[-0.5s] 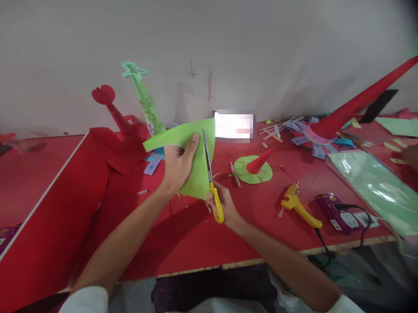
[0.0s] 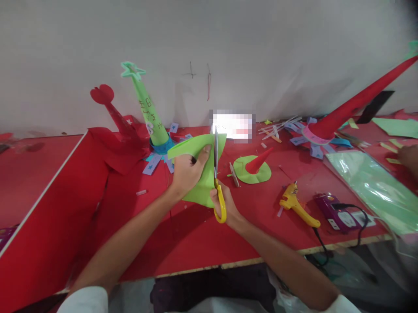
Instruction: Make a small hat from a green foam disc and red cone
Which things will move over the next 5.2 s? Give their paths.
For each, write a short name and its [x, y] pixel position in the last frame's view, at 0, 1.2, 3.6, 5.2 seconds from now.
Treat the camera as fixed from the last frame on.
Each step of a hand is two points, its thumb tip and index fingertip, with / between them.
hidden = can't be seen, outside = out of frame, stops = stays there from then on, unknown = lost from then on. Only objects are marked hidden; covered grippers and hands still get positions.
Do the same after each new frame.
green foam sheet: [203, 169] hidden [155, 113] [179, 132]
yellow-handled scissors: [218, 183] [213, 186] hidden [215, 194]
right hand: [205, 187]/[212, 193] [195, 195]/[210, 195] unknown

